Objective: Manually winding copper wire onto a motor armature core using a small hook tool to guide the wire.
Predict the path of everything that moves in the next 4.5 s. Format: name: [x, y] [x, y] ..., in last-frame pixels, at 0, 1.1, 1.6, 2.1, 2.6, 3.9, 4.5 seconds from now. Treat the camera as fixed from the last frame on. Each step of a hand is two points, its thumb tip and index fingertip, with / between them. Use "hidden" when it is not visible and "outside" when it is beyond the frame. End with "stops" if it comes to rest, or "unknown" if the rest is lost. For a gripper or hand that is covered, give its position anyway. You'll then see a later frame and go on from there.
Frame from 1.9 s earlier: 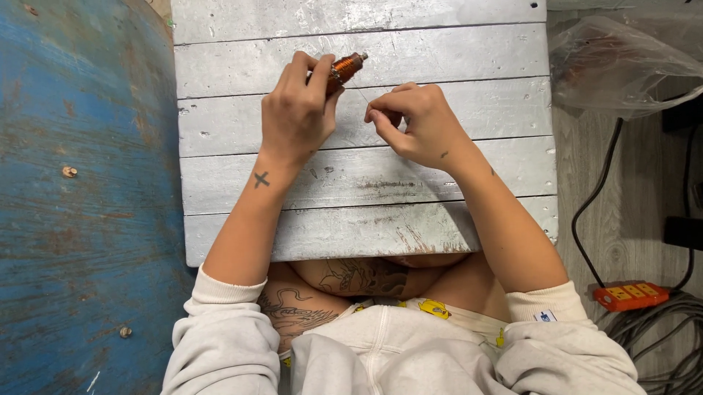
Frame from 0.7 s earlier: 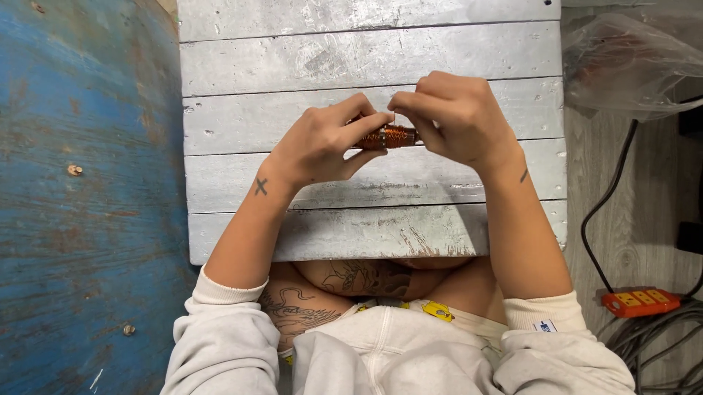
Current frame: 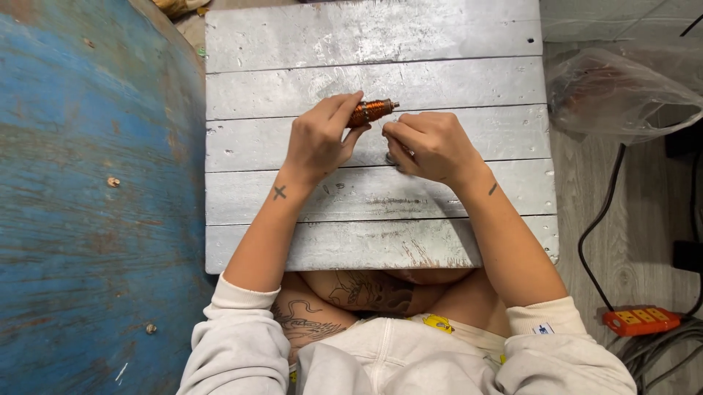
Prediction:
copper-wound motor armature: [362, 113] [365, 103] [369, 118] [383, 139] [352, 123] [329, 90] [359, 141]
left hand: [364, 122]/[360, 93] [377, 115]/[368, 83] [371, 123]/[372, 99] [393, 149]/[390, 120] [374, 141]/[365, 104] [338, 98]/[328, 68] [357, 156]/[369, 130]
right hand: [390, 129]/[383, 129] [391, 126]/[387, 128] [393, 114]/[387, 115] [402, 110]/[403, 110] [390, 115]/[371, 120] [369, 138]/[362, 132] [384, 124]/[384, 126]

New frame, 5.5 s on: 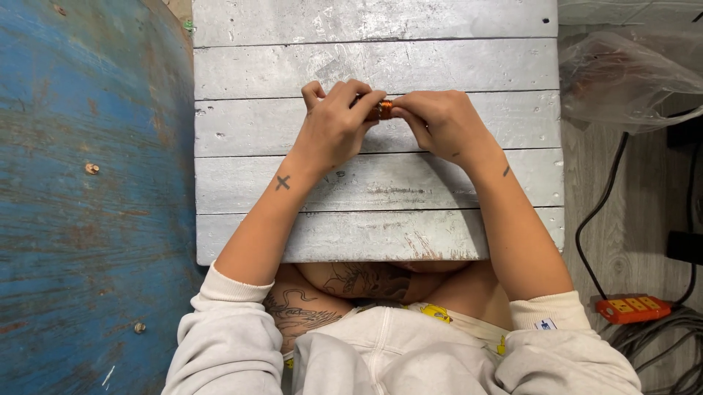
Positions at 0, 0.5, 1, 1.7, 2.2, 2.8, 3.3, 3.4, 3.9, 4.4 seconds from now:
copper-wound motor armature: [377, 111] [411, 134] [382, 96] [254, 35] [215, 32] [202, 33] [207, 35] [207, 36] [209, 34] [297, 49]
flower-shaped metal ring cluster with copper wire: [444, 126] [444, 126] [431, 119] [414, 108] [415, 117] [433, 92] [440, 83] [441, 83] [444, 84] [460, 81]
left hand: [376, 115]/[384, 93] [413, 133]/[423, 102] [388, 107]/[396, 77] [274, 31]/[257, 7] [229, 25]/outside [217, 24]/[198, 5] [221, 24]/[212, 10] [223, 24]/[213, 9] [222, 25]/[207, 8] [315, 51]/[301, 21]
right hand: [400, 102]/[395, 109] [405, 103]/[404, 115] [403, 97]/[404, 118] [397, 110]/[386, 100] [400, 140]/[401, 121] [409, 106]/[413, 88] [417, 93]/[421, 72] [421, 92]/[420, 75] [422, 100]/[420, 78] [474, 56]/[491, 34]

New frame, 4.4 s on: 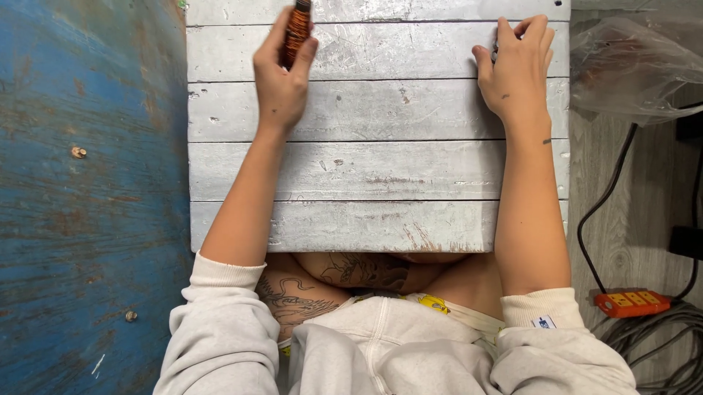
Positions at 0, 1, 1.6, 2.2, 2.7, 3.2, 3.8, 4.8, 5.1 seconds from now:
copper-wound motor armature: [295, 35] [351, 63] [378, 94] [376, 79] [384, 93] [371, 70] [377, 86] [378, 88] [383, 98]
flower-shaped metal ring cluster with copper wire: [466, 72] [518, 61] [518, 61] [518, 61] [518, 61] [518, 61] [518, 61] hidden hidden
left hand: [314, 38]/[300, 5] [361, 76]/[363, 38] [370, 90]/[383, 77] [383, 84]/[379, 40] [382, 92]/[379, 77] [366, 75]/[373, 46] [371, 85]/[365, 75] [367, 96]/[369, 77] [384, 106]/[388, 80]
right hand: [480, 47]/[499, 24] [383, 102]/[375, 91] [410, 74]/[409, 75] [400, 95]/[389, 95] [417, 74]/[411, 78] [394, 101]/[389, 102] [395, 95]/[386, 95] [408, 79]/[400, 76] [415, 98]/[395, 87]

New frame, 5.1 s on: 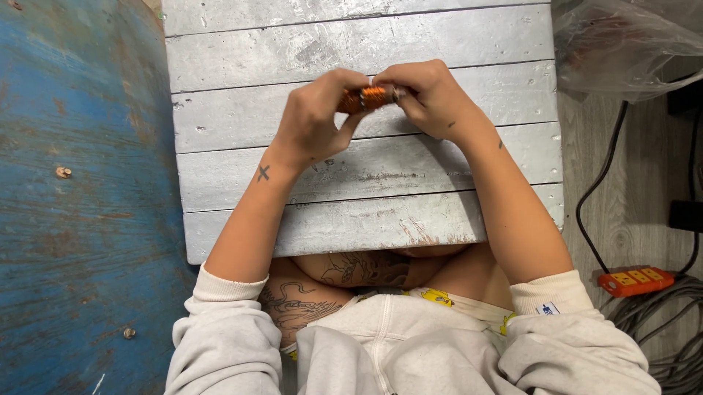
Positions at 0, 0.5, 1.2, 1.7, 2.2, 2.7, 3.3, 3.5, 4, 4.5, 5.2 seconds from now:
copper-wound motor armature: [362, 99] [354, 86] [363, 106] [321, 62] [291, 49] [290, 47] [267, 36] [261, 34] [238, 29] [236, 27] [228, 26]
flower-shaped metal ring cluster with copper wire: hidden hidden hidden [394, 102] [398, 98] [455, 33] [463, 29] [450, 50] [446, 48] [465, 25] [494, 18]
left hand: [365, 106]/[365, 80] [342, 93]/[342, 77] [369, 121]/[384, 80] [339, 79]/[335, 33] [320, 56]/[299, 11] [318, 58]/[301, 11] [296, 41]/outside [289, 36]/outside [266, 24]/outside [263, 25]/outside [251, 22]/outside
right hand: [396, 95]/[375, 86] [379, 95]/[378, 97] [390, 88]/[377, 88] [366, 99]/[357, 97] [372, 106]/[363, 91] [460, 18]/[459, 1] [488, 4]/outside [451, 39]/outside [442, 50]/outside [469, 18]/outside [515, 1]/outside

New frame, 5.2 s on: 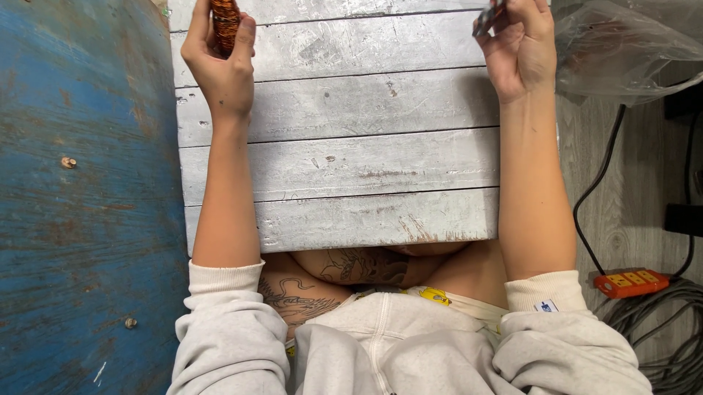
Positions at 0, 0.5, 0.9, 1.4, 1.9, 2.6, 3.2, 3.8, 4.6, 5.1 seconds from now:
copper-wound motor armature: [225, 22] [212, 20] [198, 17] [179, 18] [181, 19] [198, 27] [302, 57] [333, 77] [318, 64] [365, 118]
flower-shaped metal ring cluster with copper wire: [491, 16] [493, 50] [490, 51] [467, 63] [472, 58] [470, 48] [522, 59] stops
left hand: [248, 19]/outside [235, 15]/outside [220, 9]/outside [199, 14]/outside [201, 16]/outside [218, 22]/outside [324, 64]/[314, 34] [332, 95]/[335, 56] [337, 78]/[331, 34] [358, 135]/[370, 62]
right hand: [512, 1]/outside [519, 2]/[498, 28] [525, 1]/[510, 37] [463, 30]/[482, 55] [470, 17]/[487, 49] [451, 37]/[462, 14] [451, 24]/outside [362, 102]/[352, 97] [366, 119]/[351, 113] [385, 79]/[376, 75]

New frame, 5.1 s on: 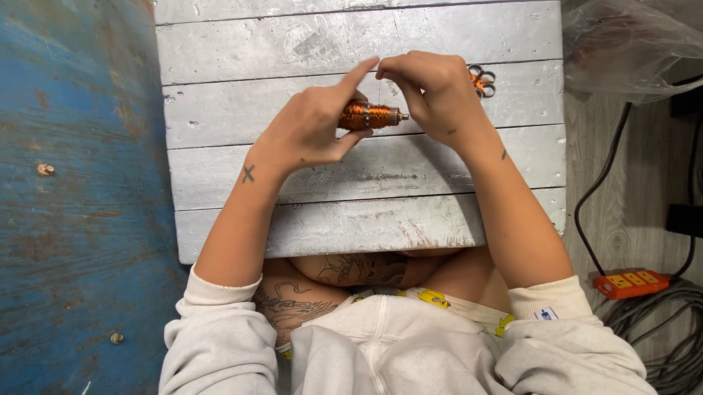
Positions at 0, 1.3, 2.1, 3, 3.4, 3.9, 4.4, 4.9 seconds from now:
copper-wound motor armature: [366, 116] [340, 96] [299, 50] [272, 38] [270, 37] [272, 37] [263, 31] [243, 31]
flower-shaped metal ring cluster with copper wire: [477, 81] [477, 81] [389, 104] [411, 58] [414, 61] [452, 83] [424, 81] [426, 68]
left hand: [358, 133]/[372, 57] [353, 128]/[364, 79] [327, 70]/[320, 25] [296, 49]/[290, 5] [294, 45]/[287, 3] [297, 47]/[288, 3] [287, 38]/[278, 4] [261, 25]/[260, 8]
right hand: [388, 75]/[379, 71] [379, 89]/[370, 84] [372, 106]/[358, 85] [388, 68]/[391, 39] [421, 38]/[402, 34] [475, 36]/[459, 90] [429, 75]/[403, 33] [439, 22]/[413, 49]

